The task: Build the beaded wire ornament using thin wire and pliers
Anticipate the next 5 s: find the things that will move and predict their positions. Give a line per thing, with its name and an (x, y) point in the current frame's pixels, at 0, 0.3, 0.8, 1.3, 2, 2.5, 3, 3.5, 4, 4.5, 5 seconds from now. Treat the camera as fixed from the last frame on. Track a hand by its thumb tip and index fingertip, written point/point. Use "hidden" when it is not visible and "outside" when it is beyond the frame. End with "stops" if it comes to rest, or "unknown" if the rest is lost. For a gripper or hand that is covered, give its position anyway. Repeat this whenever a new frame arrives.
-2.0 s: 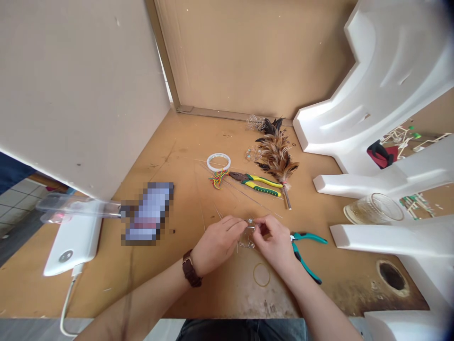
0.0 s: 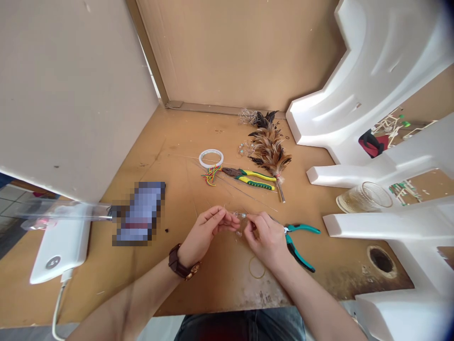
beaded wire ornament: (238, 223) (239, 222) (239, 223) (238, 226) (241, 234) (243, 236) (241, 238) (236, 237) (236, 235) (236, 233) (238, 228)
left hand: (228, 212)/(233, 221) (228, 213)/(233, 223) (228, 215)/(230, 226) (229, 221)/(233, 234) (236, 227)/(245, 225) (238, 230)/(243, 232) (237, 231)/(240, 236) (231, 217)/(234, 220) (228, 223)/(234, 220) (226, 222)/(230, 226) (231, 218)/(232, 221)
right hand: (252, 224)/(245, 220) (253, 223)/(247, 218) (252, 224)/(245, 219) (252, 223)/(245, 219) (249, 230)/(241, 231) (250, 231)/(243, 226) (249, 230)/(242, 226) (251, 228)/(243, 228) (252, 227)/(241, 225) (251, 227)/(241, 224) (251, 226)/(242, 220)

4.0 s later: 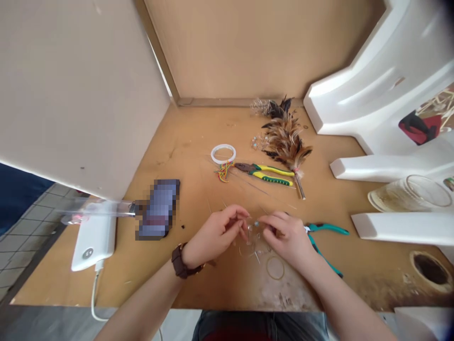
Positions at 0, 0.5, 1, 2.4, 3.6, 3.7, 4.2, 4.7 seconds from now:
beaded wire ornament: (253, 237) (253, 235) (255, 229) (252, 227) (255, 229) (257, 228) (258, 231) (257, 227)
left hand: (245, 224)/(251, 221) (242, 223)/(247, 227) (247, 219)/(248, 221) (248, 214)/(244, 215) (246, 226)/(252, 230) (246, 228)/(253, 232) (246, 222)/(250, 226) (246, 219)/(251, 223)
right hand: (270, 228)/(258, 226) (269, 228)/(258, 224) (269, 227)/(259, 220) (267, 227)/(257, 221) (273, 221)/(263, 216) stops

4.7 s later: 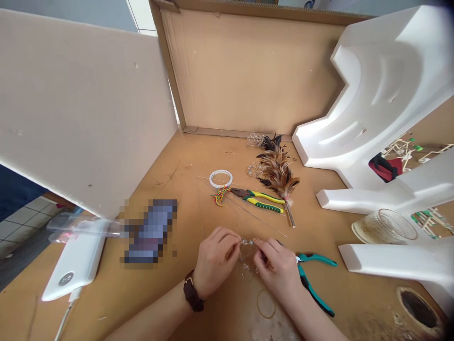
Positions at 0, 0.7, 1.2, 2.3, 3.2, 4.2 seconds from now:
left hand: (238, 243)/(242, 247) (240, 238)/(236, 239) (240, 239)/(239, 241) (241, 249)/(244, 250) (241, 245)/(241, 246) (246, 243)/(248, 244)

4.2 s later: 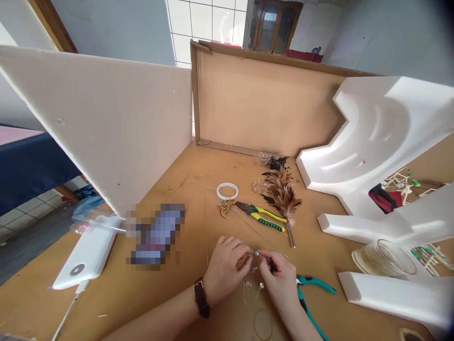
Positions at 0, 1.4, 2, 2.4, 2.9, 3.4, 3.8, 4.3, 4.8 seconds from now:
beaded wire ornament: (255, 266) (255, 266) (254, 264) (253, 267) (253, 272) (248, 276) (247, 276) (252, 276) (252, 278)
left hand: (249, 256)/(252, 257) (250, 265)/(251, 268) (246, 269)/(251, 272) (242, 269)/(249, 270) (241, 274)/(248, 274) (238, 265)/(241, 268) (238, 267)/(237, 270) (246, 274)/(246, 276) (250, 280)/(250, 285)
right hand: (265, 258)/(260, 255) (265, 258)/(259, 254) (266, 263)/(259, 254) (264, 263)/(256, 255) (264, 264)/(255, 258) (261, 267)/(251, 263) (261, 268)/(252, 264) (261, 266)/(253, 264) (262, 270)/(253, 269)

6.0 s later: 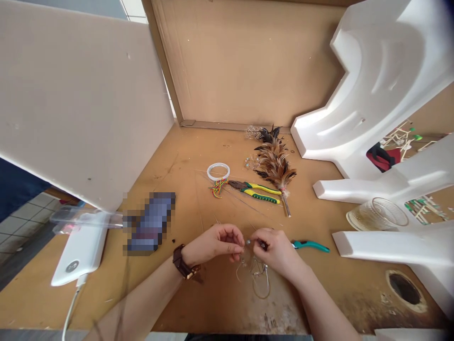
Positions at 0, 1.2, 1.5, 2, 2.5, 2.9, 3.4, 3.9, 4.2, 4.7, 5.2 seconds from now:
beaded wire ornament: (250, 260) (250, 261) (249, 256) (249, 255) (245, 248) (244, 247) (245, 246) stops
left hand: (245, 250)/(243, 246) (243, 260)/(246, 265) (234, 251)/(239, 257) (236, 248)/(237, 253) (236, 235)/(238, 240) (236, 231)/(238, 237) (238, 237)/(243, 242) (236, 232)/(239, 238) (237, 238)/(241, 243) (237, 239)/(243, 244) (237, 236)/(242, 240)
right hand: (259, 243)/(250, 245) (259, 245)/(251, 248) (259, 244)/(251, 246) (260, 243)/(252, 245) (257, 239)/(250, 237) stops

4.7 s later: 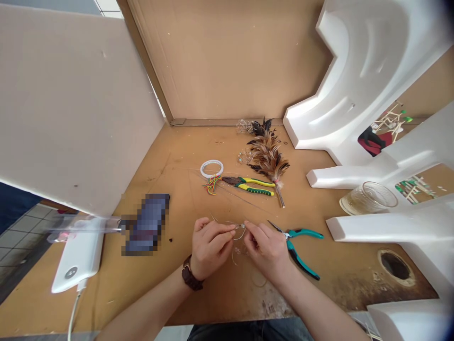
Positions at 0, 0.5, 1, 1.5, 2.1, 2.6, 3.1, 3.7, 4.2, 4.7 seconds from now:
beaded wire ornament: (239, 237) (237, 237) (236, 238) (235, 233) (238, 235) (241, 233) (236, 233) (238, 250) stops
left hand: (230, 233)/(236, 237) (230, 230)/(235, 233) (230, 230)/(235, 232) (227, 230)/(235, 229) (231, 227)/(236, 227) (232, 228)/(239, 227) (232, 226)/(231, 229) (231, 240)/(229, 239) (234, 243)/(231, 241) (234, 240)/(232, 242)
right hand: (250, 231)/(244, 224) (249, 233)/(242, 227) (247, 233)/(240, 228) (246, 231)/(240, 225) (248, 228)/(242, 225) (252, 226)/(246, 222) (249, 229)/(243, 224) (246, 239)/(240, 240) (245, 244)/(242, 242) (242, 243)/(242, 242)

